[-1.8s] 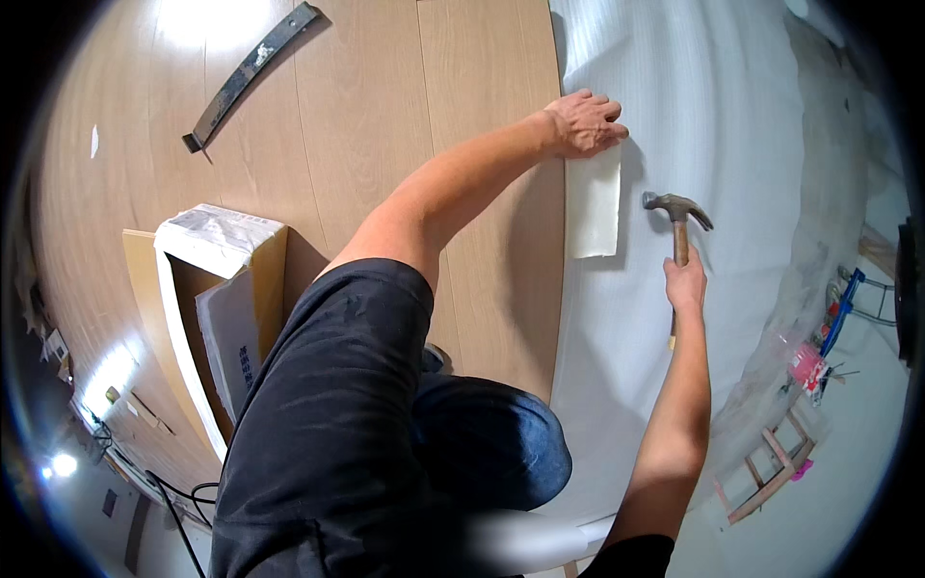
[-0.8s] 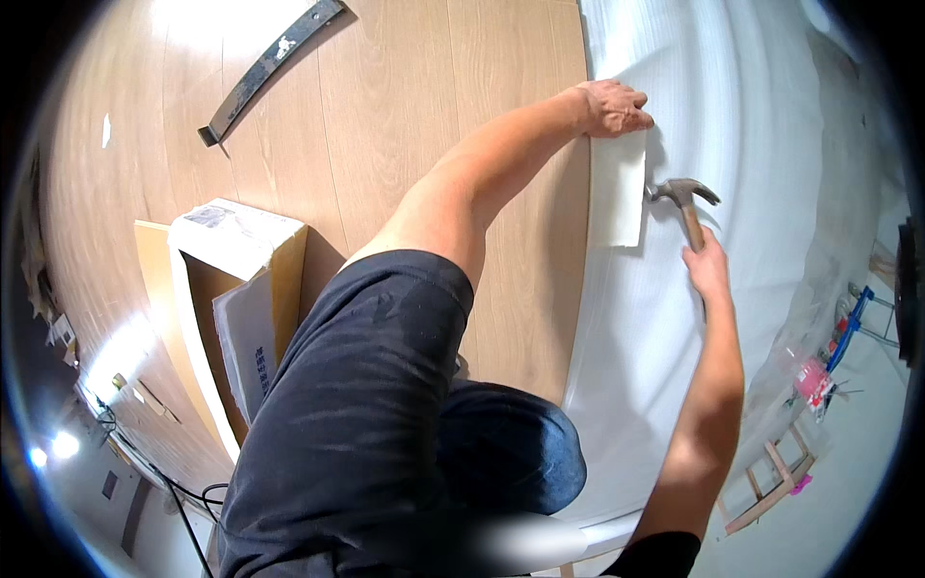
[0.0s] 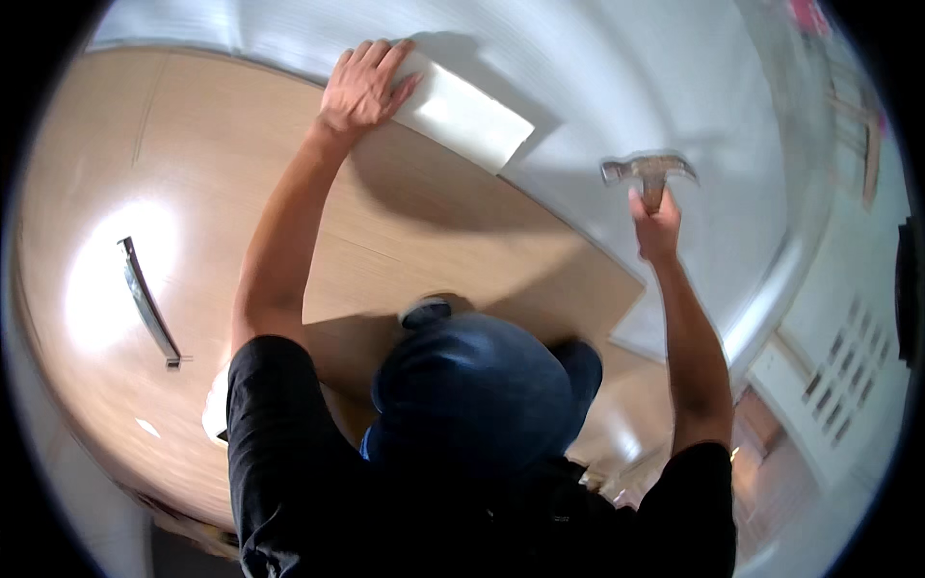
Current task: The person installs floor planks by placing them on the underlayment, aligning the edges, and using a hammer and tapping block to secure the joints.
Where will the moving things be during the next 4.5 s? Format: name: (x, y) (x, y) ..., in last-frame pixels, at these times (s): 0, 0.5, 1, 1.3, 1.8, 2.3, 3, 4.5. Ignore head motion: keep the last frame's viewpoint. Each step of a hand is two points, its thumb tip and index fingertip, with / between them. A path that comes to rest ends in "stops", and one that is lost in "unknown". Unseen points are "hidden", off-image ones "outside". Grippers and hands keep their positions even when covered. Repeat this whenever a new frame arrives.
claw hammer: (652, 188) (637, 189) (626, 189) (574, 203) (610, 214) (617, 296) (608, 263) (624, 280)
white tapping block: (460, 116) (598, 214) (602, 214) (561, 182) (616, 191) (630, 283) (625, 257) (619, 253)
left hand: (420, 77)/(414, 42) (576, 211)/(586, 166) (554, 206)/(565, 157) (382, 266)/(353, 223) (415, 232)/(377, 177) (565, 266)/(564, 247) (568, 278)/(576, 266) (583, 277)/(590, 265)
right hand: (632, 192)/(643, 194) (690, 202)/(693, 192) (652, 202)/(654, 198) (582, 213)/(589, 195) (602, 222)/(615, 214) (604, 300)/(607, 301) (600, 267)/(603, 272) (613, 291)/(615, 283)

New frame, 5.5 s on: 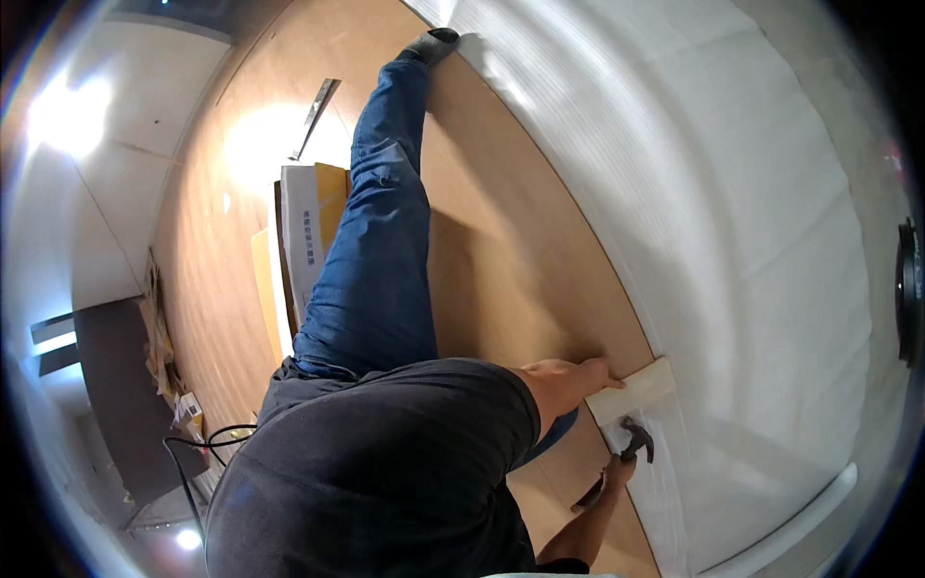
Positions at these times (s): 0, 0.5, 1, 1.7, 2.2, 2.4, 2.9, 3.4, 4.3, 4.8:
claw hammer: (627, 455) (630, 475) (621, 446) (625, 422) (584, 331) (603, 278) (560, 254) stops
white tapping block: (632, 392) (637, 396) (633, 391) (608, 394) (575, 325) (595, 275) (549, 258) stops
wood floor plank: hidden hidden hidden hidden (267, 253) (267, 253) (267, 253) (274, 270) (156, 18) hidden
cardboard plank box: (306, 260) (306, 260) (306, 260) (281, 271) (270, 283) (278, 241) (280, 249) (242, 243) stops
left hand: (617, 393)/(613, 370) (620, 391)/(621, 368) (618, 386)/(616, 363) (264, 266)/(271, 273) (258, 250)/(247, 247) (279, 238)/(268, 232) (305, 224)/(295, 225) (278, 216)/(282, 223) (200, 145)/(184, 129) unknown
right hand: (620, 453)/(623, 453) (629, 459)/(631, 460) (622, 437)/(627, 439) (643, 397)/(661, 402) (599, 331)/(620, 320) (600, 297)/(630, 284) (654, 274)/(676, 260) outside outside unknown

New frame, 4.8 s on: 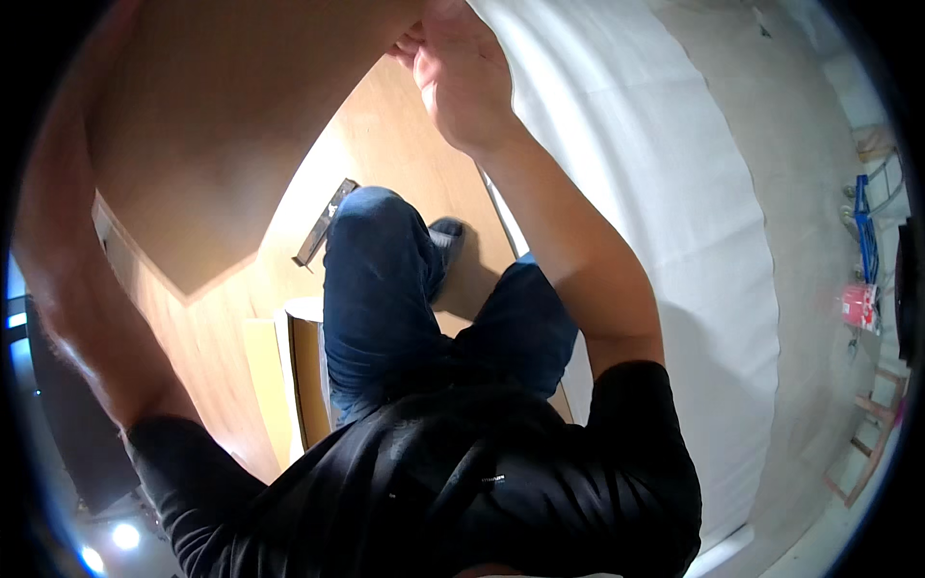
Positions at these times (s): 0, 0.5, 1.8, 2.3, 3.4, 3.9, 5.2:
claw hammer: (547, 429) (547, 429) (547, 429) (547, 429) (547, 429) hidden (569, 216)
white tapping block: (538, 428) (538, 428) (538, 428) (538, 428) (538, 428) (529, 423) (542, 138)
wood floor plank: (238, 101) (698, 41) (519, 180) (510, 239) (503, 248) (499, 213) (499, 213)
right hand: outside (770, 68)/(778, 73) (554, 184)/(568, 198) (593, 276)/(601, 290) (534, 460)/(549, 456) (523, 449)/(539, 452) (566, 228)/(578, 235)

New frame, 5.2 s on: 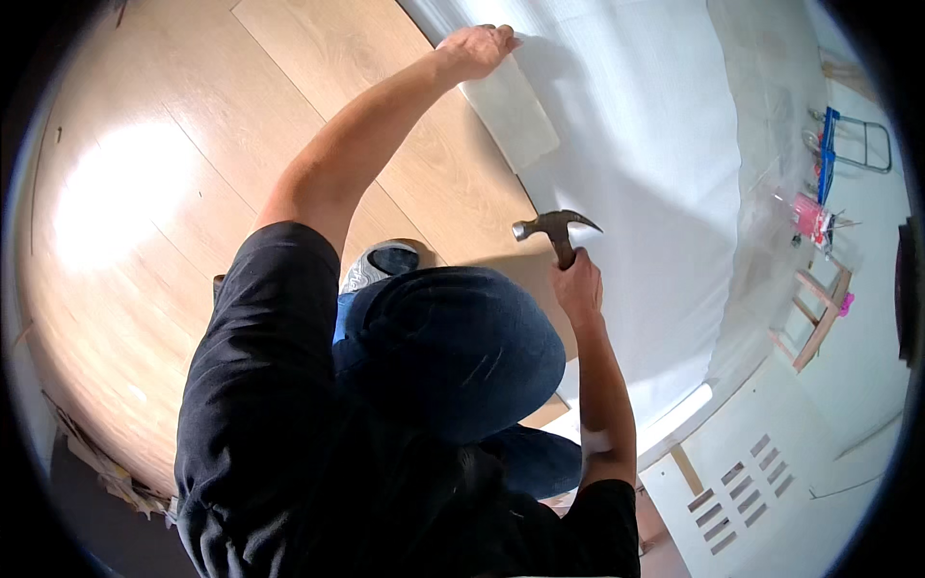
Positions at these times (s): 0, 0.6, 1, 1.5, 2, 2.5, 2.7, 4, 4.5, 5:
claw hammer: (564, 249) (633, 161) (624, 102) (626, 107) (611, 141) hidden hidden (583, 362) (584, 354) (587, 352)
white tapping block: (510, 113) (512, 109) (511, 108) (512, 111) (519, 114) (599, 258) (596, 267) (613, 363) (608, 364) (605, 364)
left hand: (516, 41)/(500, 36) (509, 60)/(510, 42) (507, 62)/(512, 42) (511, 66)/(517, 54) (503, 82)/(511, 57) (561, 239)/(585, 211) (562, 246)/(586, 217) (625, 314)/(637, 292) (551, 343)/(555, 334) (556, 354)/(558, 347)
right hand: (558, 259)/(571, 261) (627, 173)/(644, 175) (627, 122)/(634, 100) (620, 133)/(625, 107) (616, 170)/(625, 155) (654, 275)/(653, 269) (643, 279)/(641, 270) (573, 361)/(574, 362) (573, 354)/(574, 355) (577, 351)/(574, 355)

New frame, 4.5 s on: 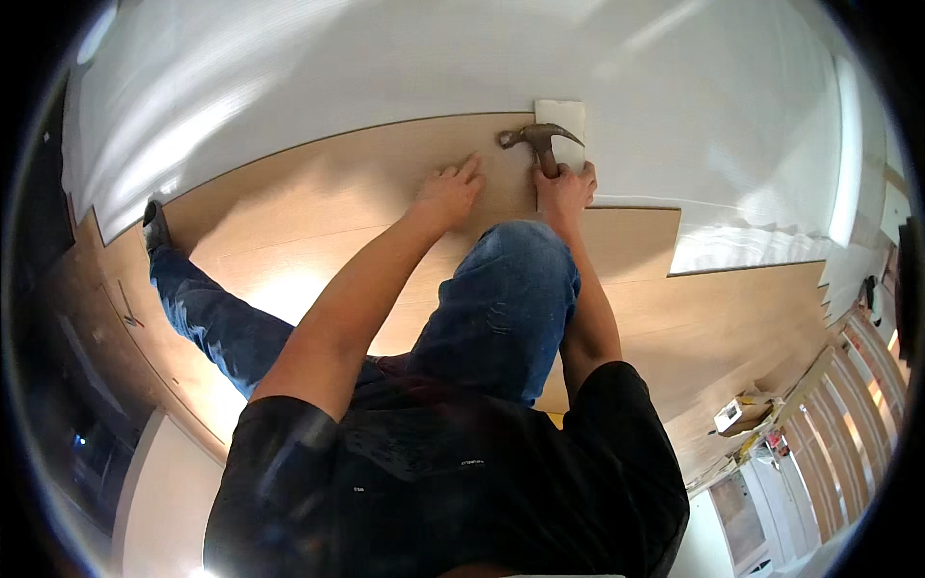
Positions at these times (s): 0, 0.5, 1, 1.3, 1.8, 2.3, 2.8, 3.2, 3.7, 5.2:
claw hammer: (546, 158) (551, 151) (609, 203) (609, 196) (638, 221) (645, 213) (626, 193) (612, 188) (578, 172) (404, 265)
white tapping block: (561, 140) (560, 144) (545, 146) (537, 159) (554, 158) (540, 161) (543, 155) (541, 160) (538, 157) (386, 282)
left hand: (466, 196)/(473, 180) (493, 198)/(500, 185) (503, 193)/(510, 184) (549, 161)/(525, 156) (560, 157)/(538, 150) (548, 160)/(528, 152) (558, 156)/(538, 150) (551, 159)/(528, 148) (167, 297)/(164, 282) (95, 299)/(114, 279)
right hand: (538, 171)/(557, 166) (536, 163)/(558, 165) (605, 199)/(611, 195) (616, 203)/(619, 199) (632, 211)/(639, 206) (628, 204)/(635, 206) (629, 209)/(636, 203) (613, 204)/(623, 199) (571, 149)/(590, 148) (429, 459)/(431, 448)

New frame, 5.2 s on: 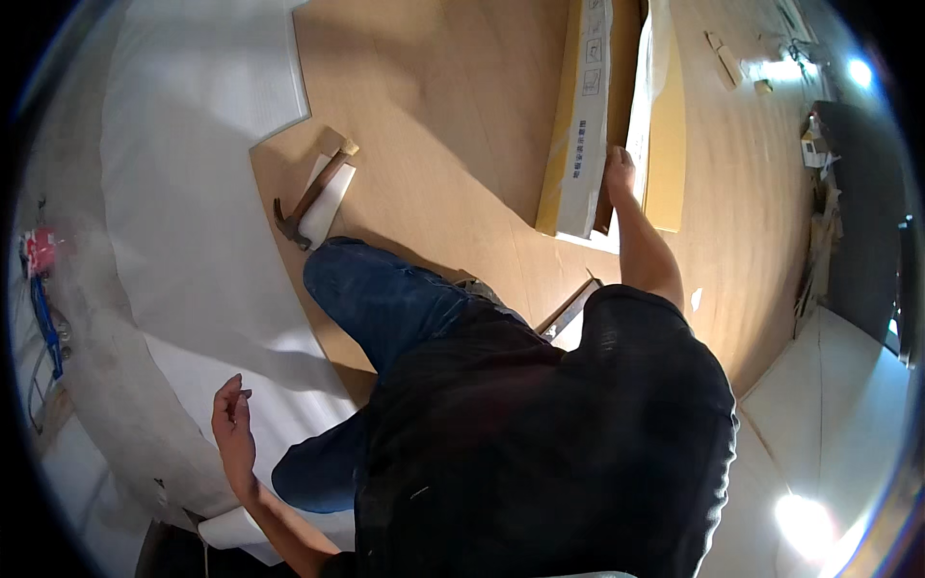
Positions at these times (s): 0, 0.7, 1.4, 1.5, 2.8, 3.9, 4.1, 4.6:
wood floor plank: (622, 87) (600, 107) (605, 101) (605, 96) (512, 106) (269, 454) (312, 471) (357, 462)
left hand: (236, 404)/(235, 387) (291, 387)/(286, 370) (339, 359)/(332, 342) (341, 352)/(334, 335) (373, 252)/(397, 247) (298, 538)/(289, 521) (345, 512)/(345, 496) (398, 475)/(391, 480)
right hand: (598, 147)/(591, 146) (557, 191)/(591, 187) (546, 207)/(557, 207) (548, 211)/(558, 211) (467, 255)/(459, 246) (239, 362)/(246, 319) (258, 431)/(252, 405) (309, 436)/(300, 417)

